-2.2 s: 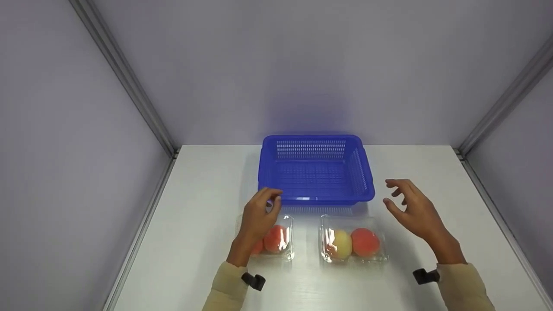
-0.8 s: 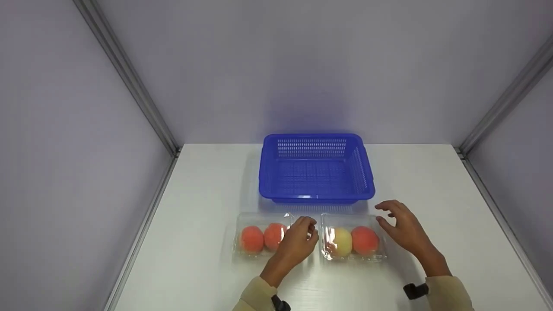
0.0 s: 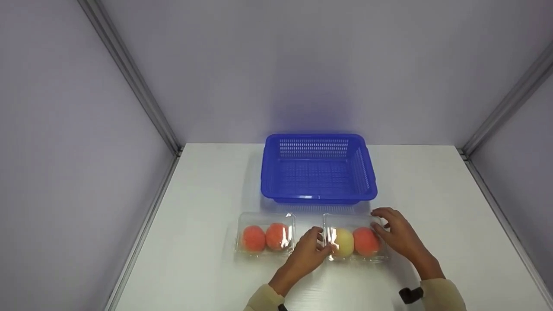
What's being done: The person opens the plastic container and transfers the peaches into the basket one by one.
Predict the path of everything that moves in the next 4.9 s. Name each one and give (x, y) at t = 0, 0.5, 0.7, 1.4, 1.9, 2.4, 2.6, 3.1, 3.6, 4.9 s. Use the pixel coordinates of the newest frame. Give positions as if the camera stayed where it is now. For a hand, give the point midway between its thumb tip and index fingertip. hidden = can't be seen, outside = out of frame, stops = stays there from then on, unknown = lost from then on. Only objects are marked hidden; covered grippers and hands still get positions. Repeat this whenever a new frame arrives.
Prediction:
clear plastic clamshell container: (354, 238) (354, 238) (351, 239) (349, 241) (347, 241) (344, 242) stops
yellow peach: (341, 243) (339, 241) (337, 240) (335, 236) (334, 234) (332, 232) stops
left hand: (330, 237) (326, 234) (324, 233) (322, 225) (320, 222) (320, 218) (319, 216) (315, 225) (316, 232) (325, 233)
right hand: (371, 218) (371, 220) (371, 221) (372, 229) (370, 233) (367, 235) (366, 234) (363, 222) (358, 218) (357, 226)

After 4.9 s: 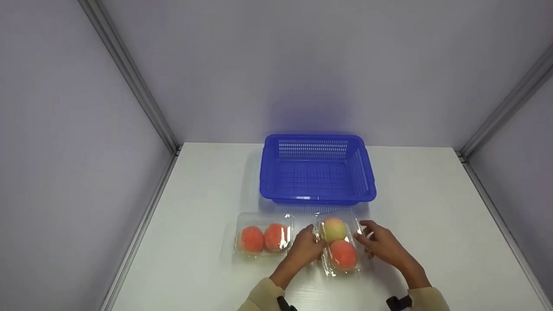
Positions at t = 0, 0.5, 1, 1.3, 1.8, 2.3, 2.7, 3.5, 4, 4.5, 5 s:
right hand: (355, 227) (355, 223) (335, 230) (328, 233) (324, 236) (325, 238) (324, 237) (329, 229) stops

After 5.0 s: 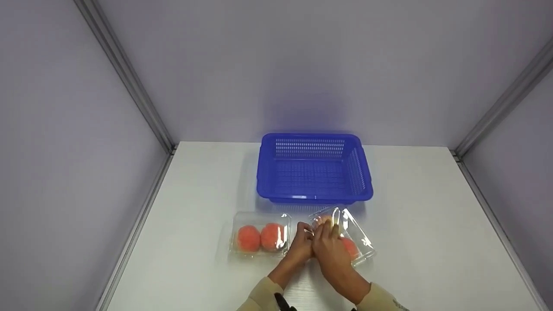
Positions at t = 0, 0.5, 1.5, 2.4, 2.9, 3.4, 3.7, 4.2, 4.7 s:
clear plastic clamshell container: (341, 237) (342, 237) (340, 235) (337, 235) (336, 236) (334, 235) (334, 235) (334, 236) (330, 239)
left hand: (317, 236) (318, 235) (314, 233) (312, 232) (310, 233) (310, 231) (310, 230) (310, 230) (306, 232)
right hand: (324, 226) (323, 228) (325, 229) (324, 231) (321, 230) (314, 223) (315, 221) (315, 223) (324, 214)

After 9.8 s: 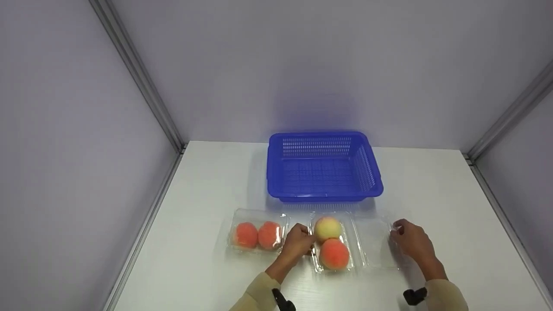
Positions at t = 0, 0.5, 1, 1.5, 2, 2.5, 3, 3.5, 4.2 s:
right hand: (394, 228) (395, 224) (385, 213) (367, 205) (352, 205) (338, 210) (328, 217) (325, 222) (320, 226)

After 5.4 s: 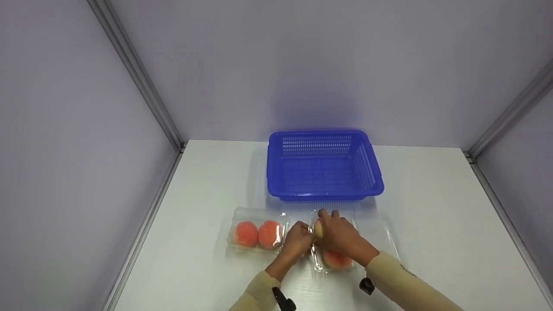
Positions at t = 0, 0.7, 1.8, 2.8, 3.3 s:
yellow peach: (325, 229) (325, 229) (325, 223) (332, 205) (337, 188)
right hand: (318, 227) (318, 228) (319, 222) (326, 206) (333, 189)

